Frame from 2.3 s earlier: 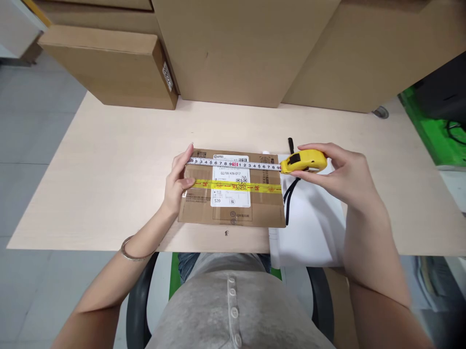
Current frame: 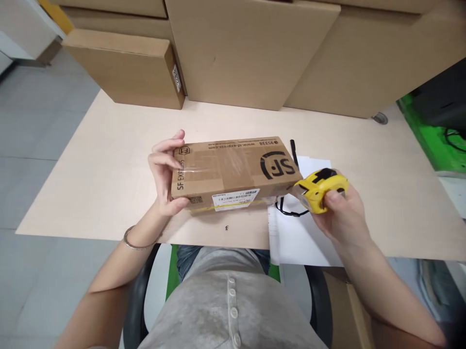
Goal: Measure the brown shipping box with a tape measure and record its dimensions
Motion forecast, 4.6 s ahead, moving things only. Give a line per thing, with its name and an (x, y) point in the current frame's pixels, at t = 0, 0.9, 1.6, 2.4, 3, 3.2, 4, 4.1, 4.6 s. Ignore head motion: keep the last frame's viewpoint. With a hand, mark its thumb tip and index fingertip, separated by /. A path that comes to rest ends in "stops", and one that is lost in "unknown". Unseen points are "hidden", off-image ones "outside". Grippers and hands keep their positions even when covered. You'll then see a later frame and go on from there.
brown SF Express shipping box: (233, 173) (232, 188) (239, 177) (233, 182) (239, 166) (240, 167) (238, 192) stops
yellow tape measure: (323, 189) (207, 147) (333, 161) (217, 140) (289, 138) (286, 137) (258, 130) (287, 131) (297, 140)
left hand: (184, 205)/(183, 163) (196, 211)/(180, 145) (191, 215)/(179, 154) (199, 217)/(164, 146) (207, 185)/(185, 142) (216, 159)/(188, 116) (223, 165)/(216, 121) (222, 164)/(215, 120) (226, 163)/(220, 121)
right hand: (320, 186)/(312, 177) (199, 162)/(200, 145) (312, 176)/(322, 152) (204, 158)/(209, 137) (273, 145)/(283, 136) (271, 150)/(281, 136) (243, 147)/(248, 127) (267, 148)/(275, 126) (281, 153)/(286, 135)

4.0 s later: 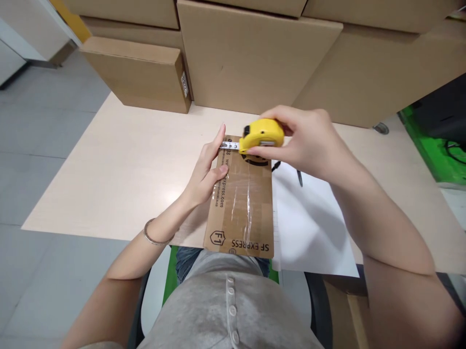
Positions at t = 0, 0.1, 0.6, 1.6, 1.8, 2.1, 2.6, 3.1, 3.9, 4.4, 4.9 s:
brown SF Express shipping box: (242, 196) (239, 196) (242, 196) (210, 182) (218, 187) (228, 193) (230, 191) (240, 188) stops
yellow tape measure: (263, 137) (291, 139) (300, 148) (266, 137) (237, 171) (236, 173) (251, 169) stops
black pen: (300, 177) (300, 177) (300, 177) (300, 177) (300, 177) (300, 177) (297, 162) (322, 161) (312, 165) stops
left hand: (228, 169)/(222, 127) (227, 168)/(221, 126) (231, 167)/(227, 126) (190, 156)/(179, 127) unknown
right hand: (248, 152)/(254, 133) (271, 155)/(279, 134) (284, 160)/(290, 143) (254, 133)/(264, 123) (227, 167)/(236, 158) (232, 162)/(240, 157) (293, 171)/(303, 181) (285, 156)/(291, 165) (273, 170)/(286, 172) stops

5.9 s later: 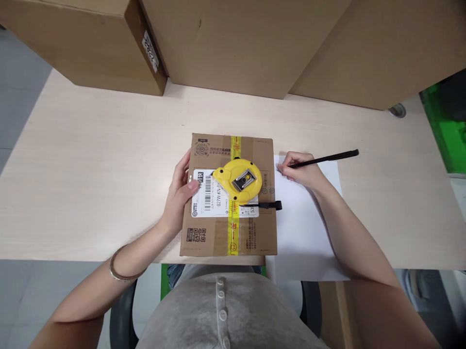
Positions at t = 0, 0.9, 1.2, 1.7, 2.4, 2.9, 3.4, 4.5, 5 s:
brown SF Express shipping box: (230, 198) (229, 198) (229, 197) (229, 198) (226, 198) (223, 189) (212, 167) (219, 207) (219, 205)
yellow tape measure: (240, 180) (240, 180) (240, 180) (240, 180) (239, 180) (279, 132) (314, 147) (198, 171) (320, 180)
black pen: (320, 160) (322, 160) (324, 159) (304, 145) (295, 155) (284, 165) stops
left hand: (197, 180)/(195, 151) (198, 180)/(196, 152) (197, 179)/(195, 152) (197, 178)/(194, 151) (198, 177)/(197, 149) (175, 178)/(177, 150) (148, 182)/(151, 158) (180, 192)/(168, 139) (179, 194)/(176, 144)
right hand: (277, 168)/(289, 171) (276, 167)/(290, 171) (277, 166)/(291, 170) (279, 162)/(300, 174) (229, 206)/(229, 153) (252, 152)/(263, 131) (300, 141)/(289, 142) (187, 187)/(194, 176) (303, 194)/(314, 179)

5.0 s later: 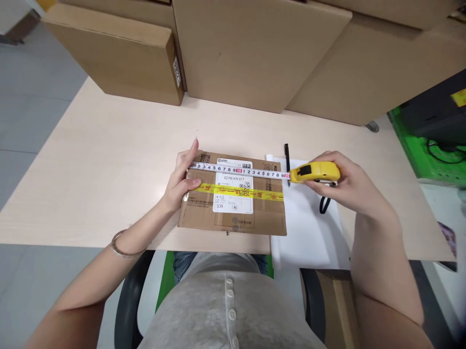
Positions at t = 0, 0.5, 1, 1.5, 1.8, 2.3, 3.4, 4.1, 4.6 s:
brown SF Express shipping box: (233, 193) (234, 193) (234, 193) (233, 193) (234, 193) (227, 171) (234, 173) (235, 173) hidden
yellow tape measure: (316, 173) (307, 174) (219, 155) (304, 141) (304, 171) (316, 182) (328, 155) (344, 159) (233, 143)
right hand: (303, 183)/(311, 171) (293, 184)/(303, 173) (213, 170)/(230, 154) (288, 143)/(294, 139) (300, 160)/(292, 169) (316, 166)/(305, 167) (302, 172)/(317, 158) (316, 173)/(332, 157) (213, 167)/(231, 142)

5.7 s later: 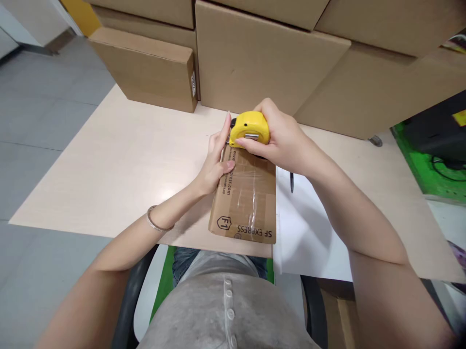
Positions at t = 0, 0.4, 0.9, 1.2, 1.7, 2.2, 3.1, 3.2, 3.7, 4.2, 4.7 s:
brown SF Express shipping box: (245, 190) (245, 187) (245, 187) (242, 190) (251, 192) (233, 197) (231, 197) (232, 197) (240, 202) stops
yellow tape measure: (250, 130) (304, 144) (308, 145) (265, 134) (292, 167) (315, 172) (247, 180) stops
black pen: (292, 181) (292, 181) (292, 181) (292, 181) (292, 181) (292, 181) (292, 181) (292, 181) (324, 151) (320, 163) (320, 163)
left hand: (237, 164)/(234, 119) (235, 166)/(236, 121) (234, 164)/(238, 121) (234, 166)/(227, 113) (235, 163)/(225, 120) (277, 175)/(285, 141) (216, 156)/(215, 143) (216, 157)/(216, 144) (222, 159)/(222, 146) stops
right hand: (234, 144)/(247, 128) (291, 155)/(306, 144) (292, 154)/(307, 146) (247, 144)/(261, 128) (289, 159)/(291, 165) (307, 162)/(313, 167) (282, 169)/(279, 166) (294, 167)/(298, 178) (290, 168)/(296, 171) (277, 174)/(290, 177) (277, 175)/(289, 179)

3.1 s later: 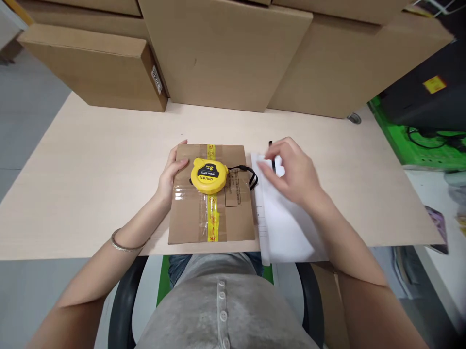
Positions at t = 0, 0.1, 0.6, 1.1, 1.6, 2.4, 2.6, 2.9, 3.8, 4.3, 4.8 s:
brown SF Express shipping box: (211, 197) (212, 197) (220, 201) (221, 203) stops
black pen: (272, 158) (272, 158) (293, 142) (292, 156) (293, 156) (295, 155) (292, 156) (293, 155) stops
left hand: (187, 158)/(187, 143) (187, 158)/(189, 144) (193, 159)/(195, 145) stops
right hand: (254, 163)/(254, 159) (272, 158)/(278, 168) (270, 159)/(277, 161) (257, 166)/(271, 168) (258, 167)/(270, 170) (258, 166)/(273, 170) (258, 166)/(272, 170) (259, 166)/(273, 169) stops

